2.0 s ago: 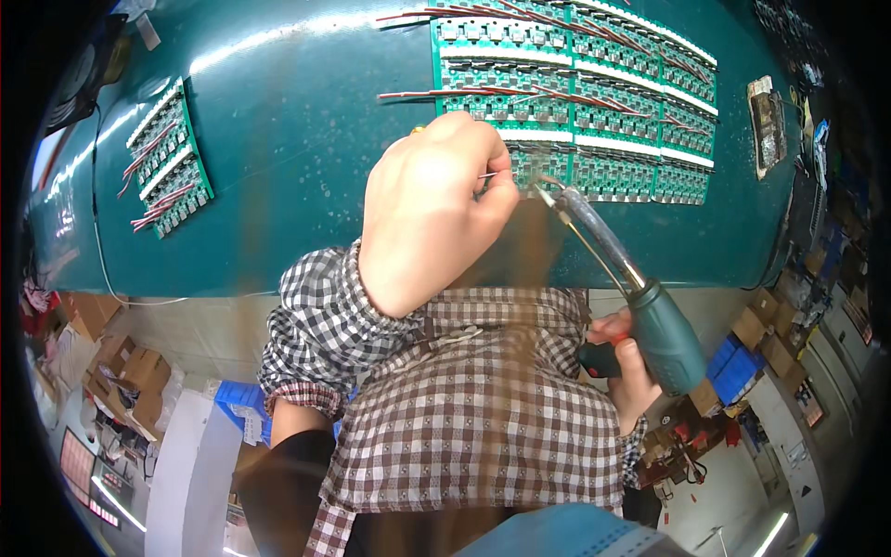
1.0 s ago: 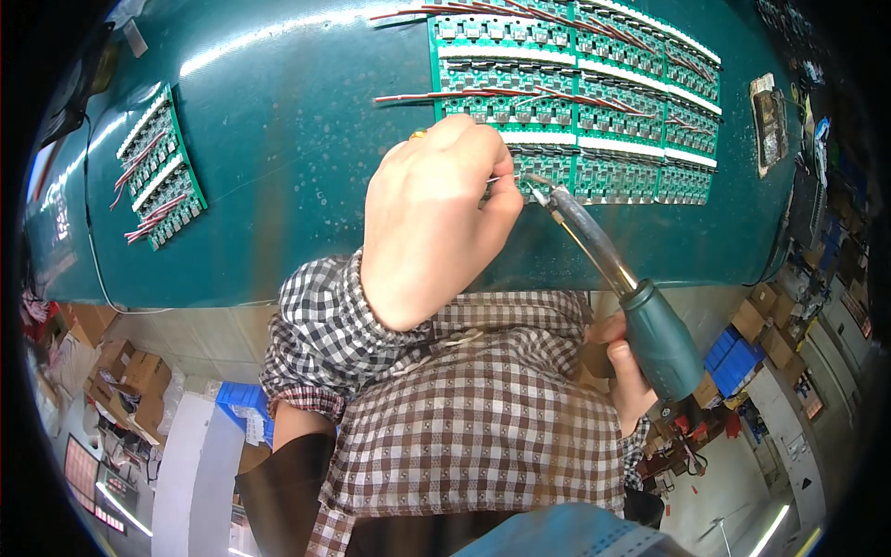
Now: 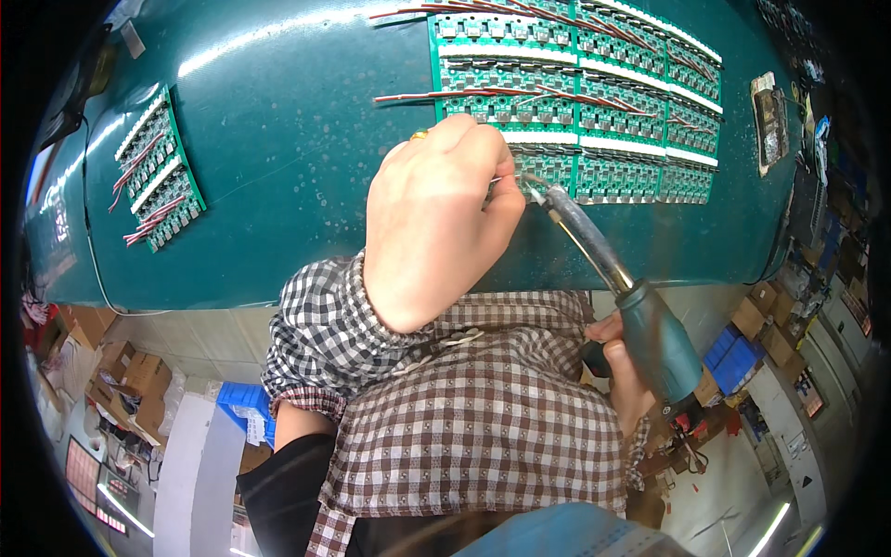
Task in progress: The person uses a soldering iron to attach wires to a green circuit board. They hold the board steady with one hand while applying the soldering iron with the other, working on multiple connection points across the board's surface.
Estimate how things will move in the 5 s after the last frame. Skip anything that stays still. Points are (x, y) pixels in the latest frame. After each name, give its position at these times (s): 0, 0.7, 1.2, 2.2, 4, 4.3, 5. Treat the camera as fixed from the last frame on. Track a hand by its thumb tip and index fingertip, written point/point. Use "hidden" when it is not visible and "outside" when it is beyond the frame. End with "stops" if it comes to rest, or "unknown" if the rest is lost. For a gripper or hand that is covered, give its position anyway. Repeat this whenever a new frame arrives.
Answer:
teal soldering gun: (642, 308) (643, 311) (638, 310) (646, 313) (635, 312) (641, 313) (698, 307)
right hand: (595, 347)/(629, 303) (596, 350)/(628, 309) (606, 342)/(609, 325) (594, 352)/(622, 313) (583, 350)/(618, 311) (588, 352)/(630, 310) (686, 346)/(660, 303)

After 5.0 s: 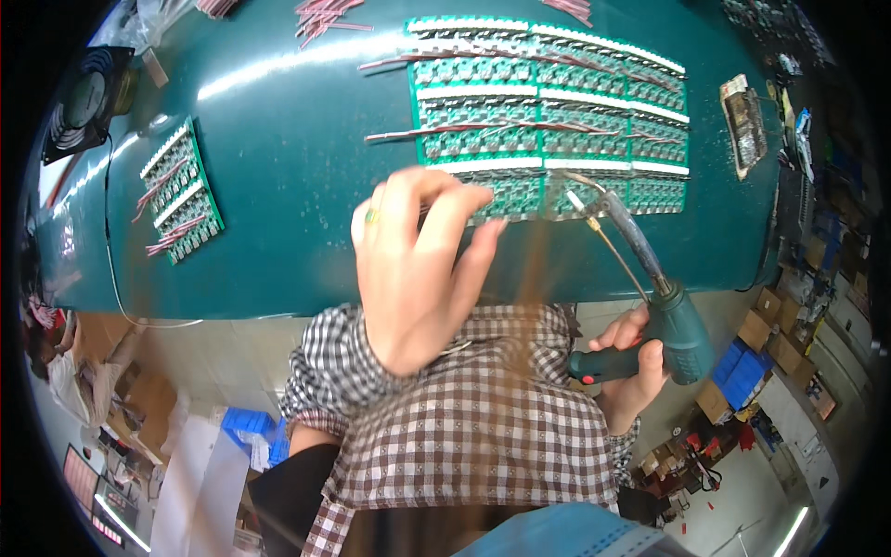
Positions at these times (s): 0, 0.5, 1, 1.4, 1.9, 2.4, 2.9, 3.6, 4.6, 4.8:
teal soldering gun: (671, 306) (679, 305) (674, 298) (692, 267) (694, 275) (680, 274) (665, 255) (689, 301) (653, 312) (644, 308)
short red and white wire: hidden hidden hidden hidden (354, 24) (593, 299) (585, 289) hidden (489, 201) (487, 202)
left hand: (486, 219)/(484, 200) (568, 193)/(578, 184) (588, 191)/(598, 191) (325, 61)/(320, 40) (347, 28)/(334, 24) (565, 317)/(579, 300) (560, 306)/(571, 293) (494, 200)/(492, 196) (486, 201)/(486, 198) (485, 200)/(485, 198)
right hand: (661, 344)/(636, 308) (665, 348)/(639, 310) (663, 335)/(640, 301) (680, 303)/(659, 274) (681, 308)/(664, 279) (655, 310)/(647, 271) (593, 284)/(625, 256) (662, 338)/(657, 279) (623, 346)/(627, 311) (615, 345)/(619, 313)

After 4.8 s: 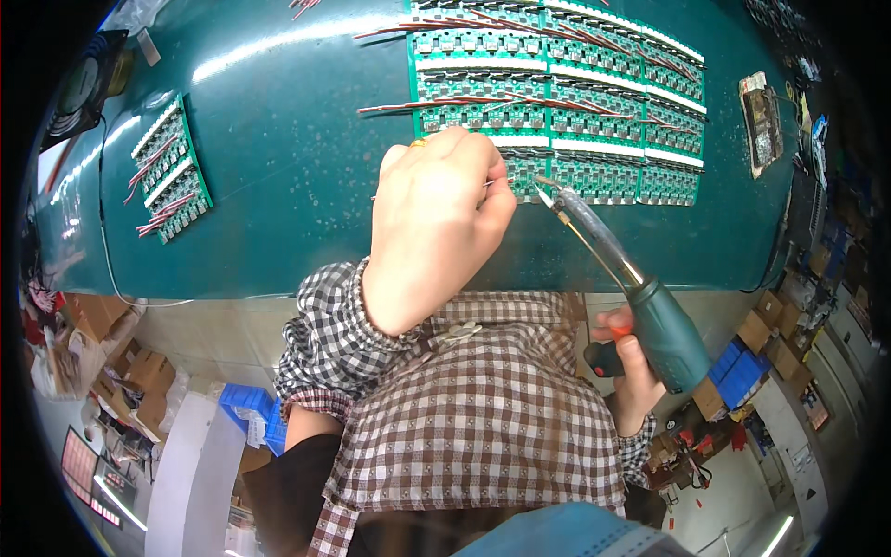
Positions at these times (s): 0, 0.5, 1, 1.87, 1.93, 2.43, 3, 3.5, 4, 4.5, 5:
right hand: (618, 341)/(624, 308) (619, 336)/(618, 306) (614, 336)/(615, 308) (612, 334)/(617, 304) (611, 334)/(616, 304) (610, 334)/(612, 309) (613, 337)/(617, 307) (611, 335)/(614, 305) (613, 338)/(620, 307) (612, 335)/(612, 321) (610, 336)/(609, 321)

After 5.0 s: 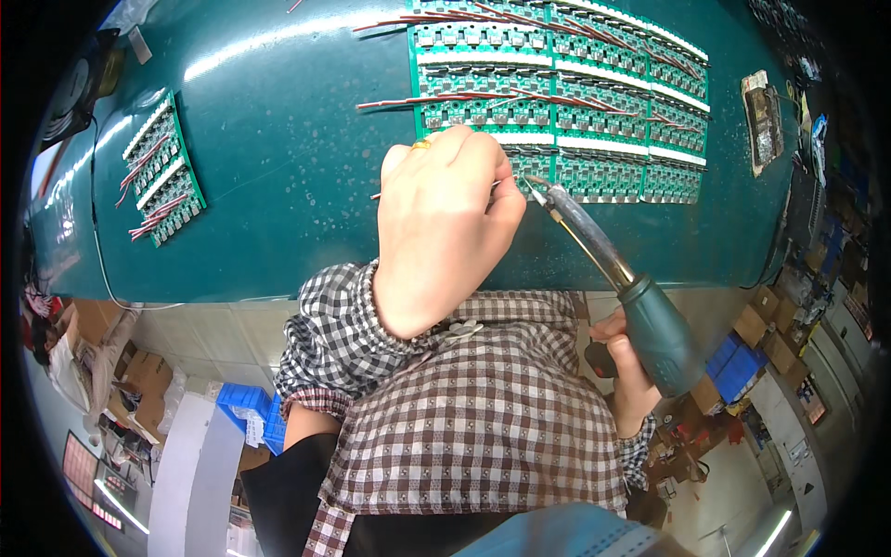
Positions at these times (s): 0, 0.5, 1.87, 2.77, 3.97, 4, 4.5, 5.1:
right hand: (613, 335)/(612, 320) (611, 335)/(615, 316) (610, 336)/(615, 316) (588, 340)/(624, 298) (589, 345)/(634, 298) (589, 344)/(634, 298) (608, 338)/(605, 324) (606, 337)/(608, 320)

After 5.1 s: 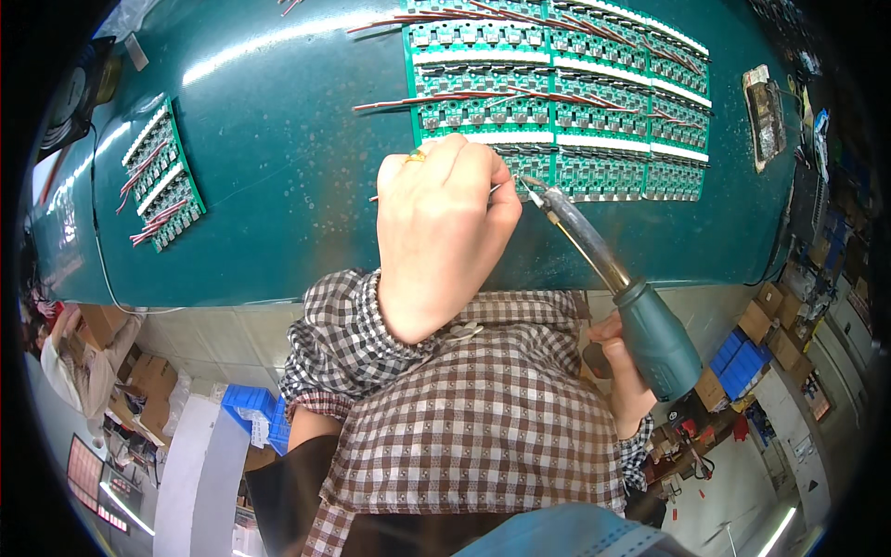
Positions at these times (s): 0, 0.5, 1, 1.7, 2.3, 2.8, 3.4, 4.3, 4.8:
teal soldering gun: (639, 306) (639, 305) (637, 306) (640, 307) (664, 306) (680, 299) (685, 296) (707, 251) (712, 262)
left hand: (494, 187)/(491, 184) (495, 184)/(496, 183) (496, 184)/(497, 184) (494, 185)/(495, 181) (494, 185)/(495, 182) (537, 250)/(535, 218) (598, 188)/(608, 185) (302, 14)/outside outside
right hand: (608, 337)/(610, 320) (609, 336)/(611, 323) (590, 341)/(626, 301) (611, 335)/(611, 321) (631, 340)/(626, 323) (661, 344)/(644, 310) (669, 339)/(647, 306) (689, 291)/(669, 256) (693, 299)/(677, 264)

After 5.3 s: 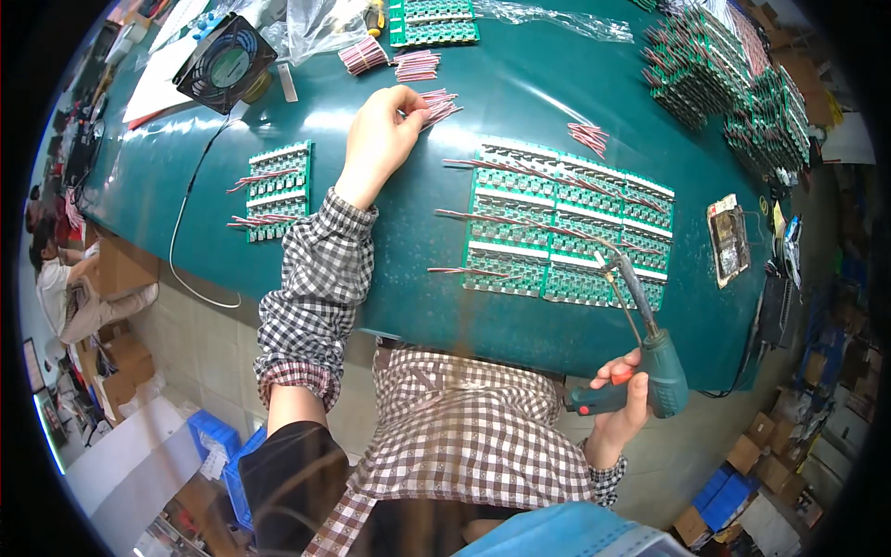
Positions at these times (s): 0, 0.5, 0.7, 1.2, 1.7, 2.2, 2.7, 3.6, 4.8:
teal soldering gun: (659, 350) (664, 362) (666, 371) (658, 377) (643, 380) (629, 375) (620, 373) stops
short red and white wire: (423, 111) (529, 261) (526, 265) (518, 275) (522, 277) (520, 277) hidden hidden hidden
left hand: (423, 113)/(416, 106) (512, 257)/(515, 250) (507, 265)/(506, 259) (516, 276)/(515, 273) stops
right hand: (641, 373)/(633, 355) (651, 389)/(637, 366) (652, 398)/(638, 375) (638, 405)/(630, 379) (624, 403)/(617, 381) (608, 399)/(603, 384) (596, 397)/(594, 385) (590, 393)/(589, 391) (580, 400)/(595, 379)

